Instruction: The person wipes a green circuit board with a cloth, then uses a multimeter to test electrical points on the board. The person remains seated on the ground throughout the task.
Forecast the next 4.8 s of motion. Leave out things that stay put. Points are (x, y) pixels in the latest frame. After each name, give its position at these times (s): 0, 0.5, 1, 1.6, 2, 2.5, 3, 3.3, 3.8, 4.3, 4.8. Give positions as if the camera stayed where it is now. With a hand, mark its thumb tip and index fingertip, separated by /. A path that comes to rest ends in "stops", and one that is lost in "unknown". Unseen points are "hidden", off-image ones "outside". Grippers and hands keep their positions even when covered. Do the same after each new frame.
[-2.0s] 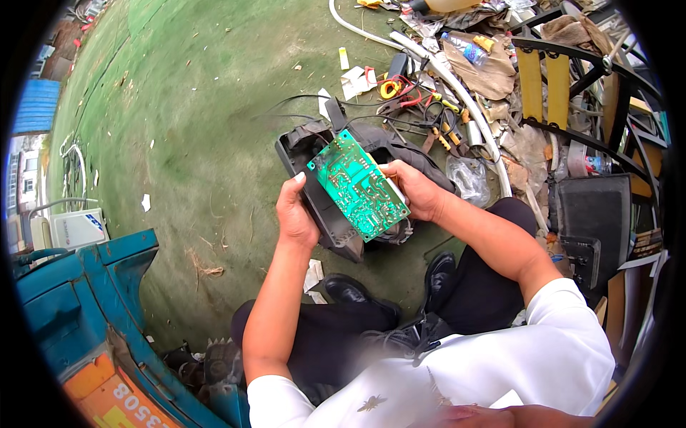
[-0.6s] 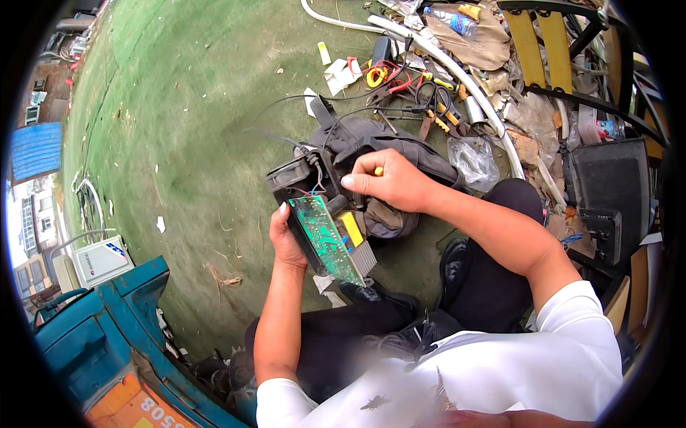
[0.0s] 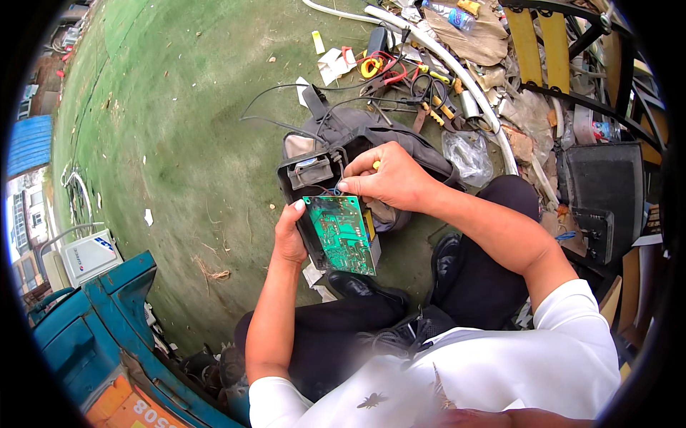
green circuit board: (341, 233) (343, 234) (353, 226) (354, 228) (357, 223) (353, 220) (345, 208) stops
black plastic casing base with cord: (310, 201) (309, 199) (316, 197) (315, 196) (318, 196) (315, 195) (303, 192) stops
small yellow-handled screwdriver: (376, 165) (379, 172) (381, 150) (377, 152) (369, 154) (373, 140) (386, 159) (385, 159) (384, 153) stops
left hand: (300, 202)/(325, 191) (305, 202)/(332, 189) (317, 199)/(334, 190) (322, 197)/(338, 192) (325, 197)/(338, 190) (318, 197)/(332, 191) (308, 190)/(328, 182) (307, 187)/(328, 182) (306, 184)/(330, 178) (299, 180)/(328, 176) (297, 181)/(329, 175)
right hand: (344, 185)/(346, 186) (352, 172)/(350, 169) (349, 171)/(351, 161) (347, 171)/(350, 164) (344, 173)/(353, 160) (346, 148)/(357, 147) (359, 158)/(361, 159) stops

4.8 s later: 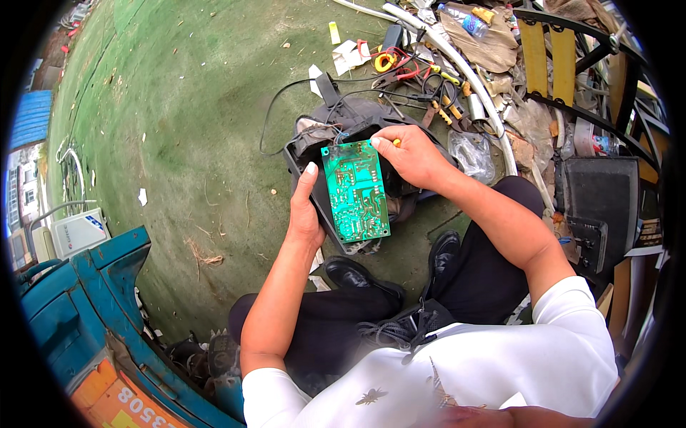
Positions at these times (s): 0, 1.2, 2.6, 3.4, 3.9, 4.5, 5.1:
green circuit board: (356, 190) (351, 192) (305, 183) (304, 173) (310, 169) (315, 152) (322, 153)
black plastic casing base with cord: (311, 174) (311, 187) (267, 177) (271, 170) (283, 161) (289, 140) (297, 145)
black plastic casing lid: hidden hidden (395, 156) (395, 156) (417, 140) (452, 117) (441, 107)
small yellow-handled screwdriver: (397, 142) (394, 140) (423, 116) (400, 137) hidden hidden hidden
left hand: (310, 162)/(340, 159) (289, 162)/(335, 157) (244, 172)/(289, 148) (253, 172)/(286, 151) (271, 166)/(295, 157) (281, 153)/(302, 144) (288, 153)/(309, 143)
right hand: (374, 142)/(373, 147) (373, 142)/(372, 149) (419, 95)/(406, 95) (383, 146)/(394, 139) (400, 130)/(408, 130) (430, 97)/(434, 98) (456, 45)/(448, 42)

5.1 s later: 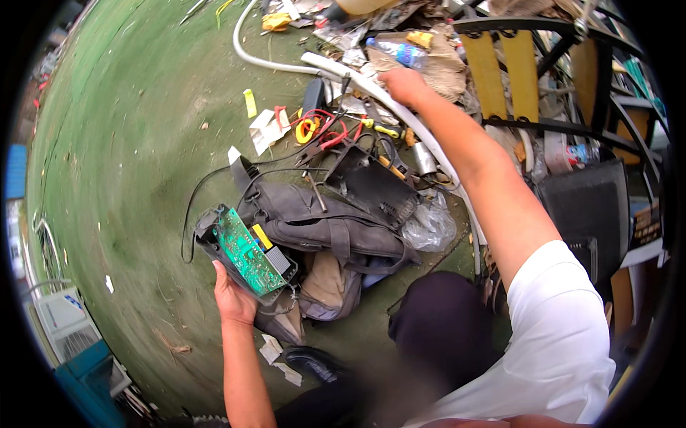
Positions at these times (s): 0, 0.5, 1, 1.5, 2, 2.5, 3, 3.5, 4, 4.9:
green circuit board: (250, 253) (249, 252) (252, 246) (254, 258) (247, 265) (282, 251) (293, 245) (299, 252) (297, 252) (295, 246)
black plastic casing base with cord: (222, 248) (224, 252) (227, 243) (219, 253) (205, 260) (245, 249) (251, 248) (251, 248) (252, 247) (251, 241)
stained white and brown cloth: (513, 1) (513, 1) (477, 39) (381, 166) (389, 163) (406, 141) (336, 183) (358, 171) stops
small yellow-handled screwdriver: hidden hidden (514, 29) (403, 130) (413, 132) (423, 135) (346, 154) (288, 198) (298, 186) (296, 187)
left hand: (213, 260)/(236, 243) (215, 261)/(239, 246) (219, 255)/(241, 240) (210, 264)/(240, 244) (202, 268)/(237, 238) (260, 261)/(268, 242) (269, 256)/(258, 240) (274, 258)/(260, 238) (272, 256)/(258, 235) (269, 251)/(258, 232)
right hand: (390, 85)/(382, 83) (390, 84)/(395, 82) (495, 25)/(502, 28) (381, 132)/(388, 131) (410, 150)/(413, 160) (419, 141)/(428, 133) (305, 168)/(304, 159) (278, 224)/(278, 196) (280, 202)/(285, 192) (277, 197)/(291, 188)

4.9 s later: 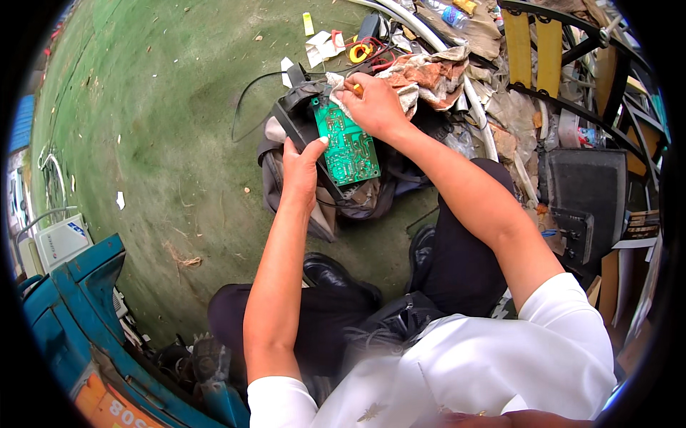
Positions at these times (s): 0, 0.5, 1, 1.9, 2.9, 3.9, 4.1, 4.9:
small yellow-handled screwdriver: (357, 89) (381, 67) (365, 80) (348, 91) (342, 92) (349, 86) (348, 87) (351, 94)
right hand: (339, 93)/(351, 90) (359, 65)/(359, 69) (348, 84)/(353, 86) (330, 107)/(330, 97) (333, 102)/(336, 93) (337, 102)/(353, 97) (338, 106)/(342, 95) (344, 105)/(350, 96)

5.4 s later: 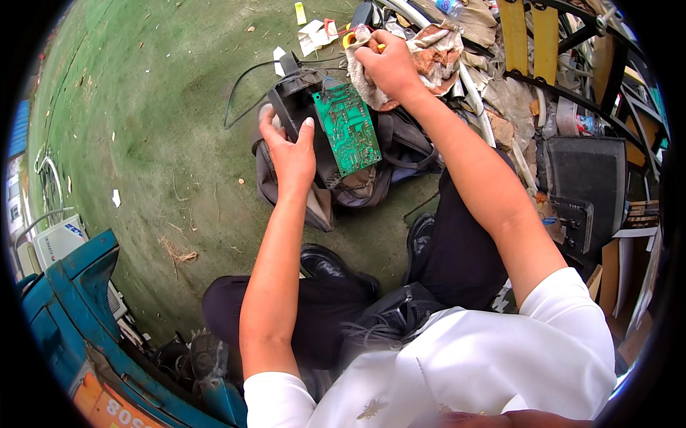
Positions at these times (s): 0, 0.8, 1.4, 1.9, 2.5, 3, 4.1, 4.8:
green circuit board: (346, 128) (346, 128) (341, 133) (342, 135) (337, 129) (341, 136) (339, 135) (337, 142)
small yellow-handled screwdriver: (379, 47) (357, 69) (359, 71) (351, 73) (354, 54) (330, 81) (346, 63) (328, 88)
left hand: (310, 121)/(278, 111) (304, 116)/(300, 105) (307, 120)/(301, 118) (309, 119)/(305, 123) (305, 112)/(304, 119) (311, 116)/(310, 123) (309, 117)/(308, 126) (308, 122)/(304, 127)
right hand: (355, 51)/(367, 56) (335, 82)/(346, 80) (332, 83)/(339, 85) (330, 85)/(342, 86) (332, 51)/(342, 54) (325, 88)/(328, 82) (329, 73)/(338, 69) (321, 97)/(323, 90)

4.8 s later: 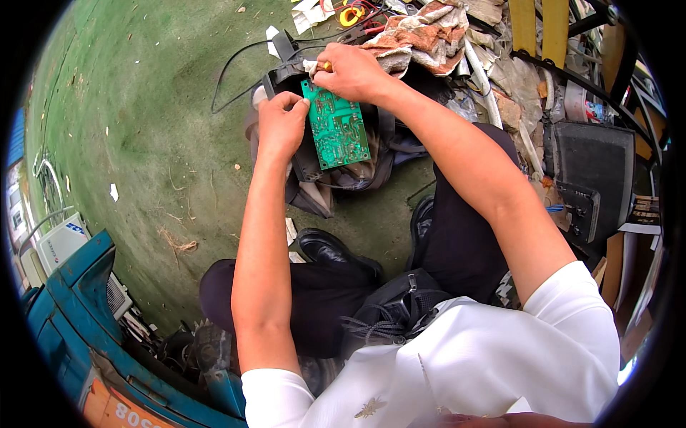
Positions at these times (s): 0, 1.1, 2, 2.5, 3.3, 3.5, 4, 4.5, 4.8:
small yellow-handled screwdriver: (326, 66) (359, 25) (357, 26) (360, 23) (342, 54) (337, 62) (336, 74) (335, 83) (335, 81)
left hand: (305, 103)/(301, 107) (303, 100)/(302, 108) (303, 99)/(303, 107) (304, 98)/(303, 105) (309, 98)/(305, 103) (308, 97)/(304, 100) (314, 102)/(307, 95) (313, 110)/(311, 102) (315, 106)/(311, 100)
right hand: (318, 76)/(321, 69) (337, 24)/(341, 28) (335, 30)/(339, 36) (337, 23)/(343, 23) (327, 64)/(324, 50) (326, 74)/(322, 57) (328, 86)/(334, 74) (332, 94)/(343, 85) (332, 90)/(342, 83)

